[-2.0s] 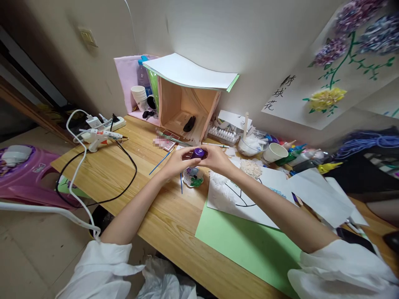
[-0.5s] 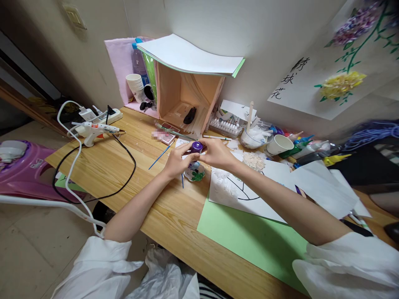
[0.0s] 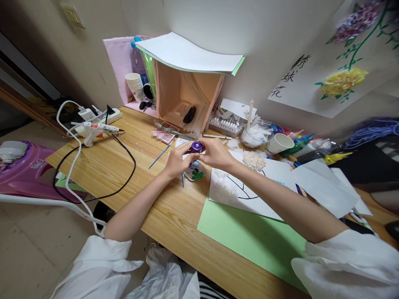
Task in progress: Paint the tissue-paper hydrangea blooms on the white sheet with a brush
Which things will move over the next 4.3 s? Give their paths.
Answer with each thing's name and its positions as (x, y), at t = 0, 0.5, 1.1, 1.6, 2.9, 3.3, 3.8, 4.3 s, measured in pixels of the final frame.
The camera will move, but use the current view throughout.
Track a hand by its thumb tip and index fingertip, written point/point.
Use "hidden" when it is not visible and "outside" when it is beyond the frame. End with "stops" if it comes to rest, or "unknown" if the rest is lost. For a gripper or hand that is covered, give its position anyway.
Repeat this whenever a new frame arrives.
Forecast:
purple paint bottle: (196, 148) (196, 148) (196, 148) (196, 148) (208, 147) (216, 147) (216, 144) (240, 134)
left hand: (198, 154)/(202, 146) (197, 154)/(201, 148) (197, 154)/(200, 148) (196, 154)/(200, 149) (187, 141)/(191, 135) (168, 136)/(173, 134) (226, 147)/(223, 137) (257, 134)/(247, 135)
right hand: (197, 154)/(198, 153) (196, 153)/(199, 154) (196, 154)/(199, 154) (196, 154)/(198, 154) (201, 152)/(203, 149) (214, 144)/(214, 143) (223, 135)/(213, 139) (239, 136)/(232, 140)

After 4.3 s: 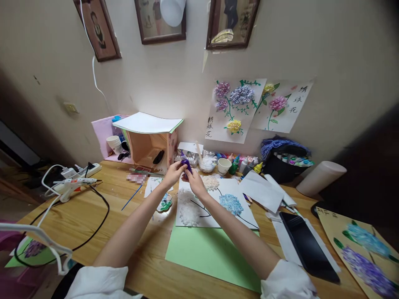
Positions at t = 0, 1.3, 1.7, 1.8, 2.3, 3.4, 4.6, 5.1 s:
purple paint bottle: (186, 166) (234, 136) (234, 137) (237, 139) (255, 147) (268, 157) stops
left hand: (190, 165)/(189, 166) (236, 133)/(235, 144) (239, 133)/(238, 142) (241, 134)/(240, 143) (260, 144)/(253, 148) (261, 154)/(258, 152) (246, 163)/(246, 158) (249, 160)/(247, 157)
right hand: (184, 168)/(184, 171) (224, 143)/(222, 142) (225, 143)/(222, 143) (226, 145)/(224, 144) (260, 155)/(258, 155) (286, 167)/(279, 168) (262, 179)/(265, 178) (261, 170)/(262, 170)

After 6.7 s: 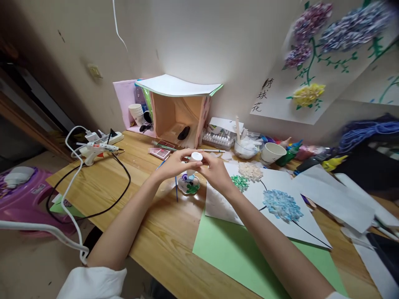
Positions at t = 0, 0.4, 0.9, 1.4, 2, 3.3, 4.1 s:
white paint bottle: (196, 158) (193, 159) (193, 161) (193, 162) (194, 162) (204, 155) (189, 151)
left hand: (201, 164)/(204, 153) (198, 165)/(200, 155) (200, 170)/(202, 160) (199, 169)/(200, 164) (200, 168)/(201, 166) (182, 146)/(189, 145) (193, 152)/(196, 152)
right hand: (191, 164)/(189, 157) (190, 167)/(188, 158) (193, 167)/(190, 161) (193, 167)/(190, 163) (193, 167)/(191, 165) (199, 153)/(204, 153) (190, 156)/(188, 160)

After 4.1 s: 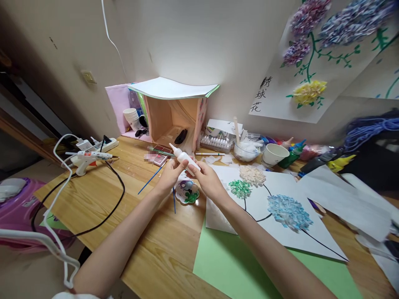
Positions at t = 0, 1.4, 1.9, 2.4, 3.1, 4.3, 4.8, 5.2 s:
white paint bottle: (185, 159) (302, 159) (308, 166) stops
flower-shaped paint palette: (188, 193) (188, 193) (188, 193) (188, 193) (188, 193) (205, 192) stops
blue paintbrush: (175, 202) (175, 202) (175, 202) (175, 202) (233, 158) (229, 172) (225, 174) (223, 175)
left hand: (190, 159)/(194, 158) (188, 157)/(193, 157) (178, 181)/(171, 188) (174, 177)/(167, 183) (184, 196)/(173, 199) (202, 184)/(197, 194) stops
right hand: (188, 163)/(186, 167) (296, 161)/(303, 159) (259, 167)/(259, 168) (207, 187)/(200, 187) (234, 161)/(229, 157) (233, 168)/(227, 177) (227, 171)/(224, 180) (225, 172)/(222, 180)

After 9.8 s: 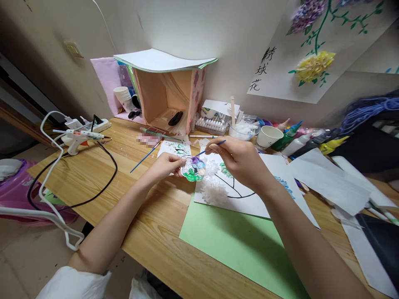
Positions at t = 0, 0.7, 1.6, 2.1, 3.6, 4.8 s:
blue paintbrush: (209, 149) (210, 152) (209, 149) (212, 149) (213, 148) (221, 146)
right hand: (212, 146)/(207, 153) (211, 147)/(207, 155) (212, 145)/(208, 153) (213, 144)/(210, 153) (215, 143)/(211, 151) (228, 142)/(223, 147)

